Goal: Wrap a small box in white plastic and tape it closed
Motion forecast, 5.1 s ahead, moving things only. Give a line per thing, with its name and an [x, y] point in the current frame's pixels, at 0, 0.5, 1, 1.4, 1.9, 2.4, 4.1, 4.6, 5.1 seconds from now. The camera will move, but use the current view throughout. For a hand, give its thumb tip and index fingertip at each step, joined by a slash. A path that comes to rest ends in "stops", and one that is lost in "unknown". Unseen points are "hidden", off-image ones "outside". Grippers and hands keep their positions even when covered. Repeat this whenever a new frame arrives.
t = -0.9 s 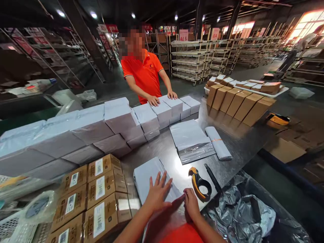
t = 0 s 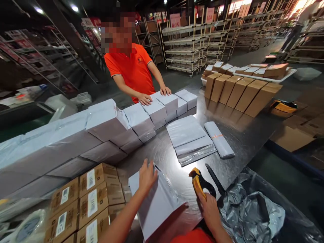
white plastic-wrapped parcel: [154, 201] [157, 196] [157, 198] [156, 200] [153, 194] [149, 190] [147, 194] [152, 202] [152, 193]
yellow and black tape dispenser: [202, 186] [170, 163] [164, 166] [172, 178] [176, 178] [175, 176] [176, 176] [176, 195] [172, 171]
left hand: [155, 170]/[153, 161] [156, 166]/[157, 169] [153, 165]/[153, 163] [155, 166]/[153, 163] [162, 197]/[163, 197] [180, 203]/[178, 204] [156, 164]/[155, 168] [148, 164]/[145, 166] [177, 220]/[179, 216]
right hand: [206, 200]/[198, 191] [174, 164]/[174, 160] [170, 169]/[166, 164] [176, 177]/[171, 172] [177, 174]/[172, 171] [178, 172]/[172, 169] [180, 175]/[176, 170] [180, 200]/[178, 189] [173, 170]/[170, 166]

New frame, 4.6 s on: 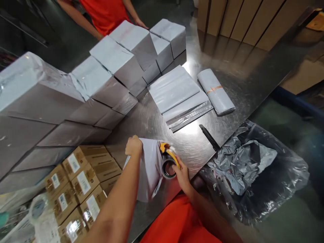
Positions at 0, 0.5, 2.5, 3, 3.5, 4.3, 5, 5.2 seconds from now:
white plastic-wrapped parcel: [147, 169] [146, 161] [153, 172] [149, 177] [142, 184] [151, 177] [147, 184] [140, 184]
yellow and black tape dispenser: [170, 160] [162, 139] [187, 162] [179, 165] [175, 164] [174, 150] [195, 197] [178, 185]
left hand: [133, 135]/[133, 138] [173, 181]/[175, 176] [125, 160]/[124, 161] unknown
right hand: [174, 163]/[173, 153] [164, 137]/[160, 133] [191, 166]/[192, 172] [186, 169]/[187, 174] [182, 170]/[183, 173] [181, 152]/[175, 142] [201, 201]/[195, 182] [186, 190]/[181, 174]

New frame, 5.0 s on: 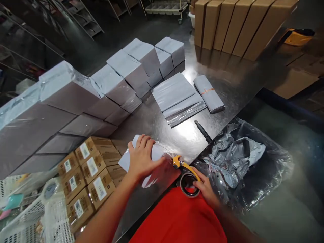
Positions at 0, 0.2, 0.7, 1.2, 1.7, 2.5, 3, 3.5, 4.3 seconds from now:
white plastic-wrapped parcel: [147, 162] [141, 165] [140, 166] [139, 164] [137, 166] [143, 162] [140, 169] [141, 166] [142, 161]
yellow and black tape dispenser: [187, 178] [174, 168] [172, 156] [169, 164] [172, 159] [187, 205] [184, 208] stops
left hand: [164, 155]/[157, 145] [147, 148]/[132, 142] [160, 171]/[158, 163] [140, 138]/[135, 138] [151, 178]/[154, 163] [157, 159]/[154, 150] [146, 203]/[148, 199] unknown
right hand: [192, 180]/[188, 166] [179, 171]/[177, 160] [181, 157]/[174, 149] [175, 169]/[171, 159] [177, 161]/[172, 153] [193, 214]/[191, 193] [190, 214]/[189, 194] [191, 216]/[190, 195] [192, 215]/[190, 195]

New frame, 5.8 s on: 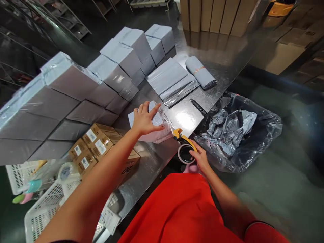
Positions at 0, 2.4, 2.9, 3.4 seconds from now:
white plastic-wrapped parcel: [150, 123] [103, 33] [93, 50] [89, 54]
left hand: [164, 127]/[159, 104] [114, 96]/[122, 96] unknown
right hand: [191, 153]/[190, 142] [111, 29]/[119, 39] [88, 36]/[96, 44] [147, 101]/[154, 105]

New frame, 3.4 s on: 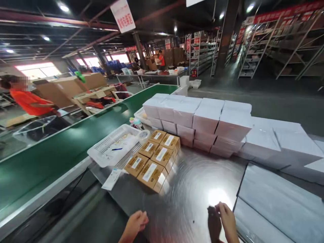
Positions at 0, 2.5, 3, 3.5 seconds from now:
pair of brown printed cardboard boxes: [146, 171] [148, 225] stops
left hand: [150, 211]/[142, 222] [146, 186]/[151, 174] [147, 200]/[152, 199] [145, 185]/[151, 176]
right hand: [218, 199]/[217, 209] [176, 232]/[179, 215] [173, 235]/[177, 217] outside

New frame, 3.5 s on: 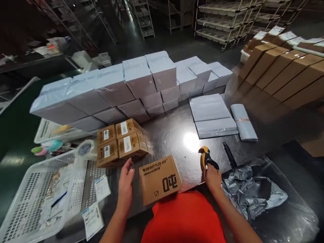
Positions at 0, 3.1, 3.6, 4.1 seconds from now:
yellow and black tape dispenser: [208, 161] [212, 155] stops
pair of brown printed cardboard boxes: [160, 180] hidden hidden [134, 199]
white plastic mailer bag: [209, 108] [214, 117] [209, 113] [200, 107]
right hand: [206, 169]/[208, 165] [221, 128]/[214, 129] unknown

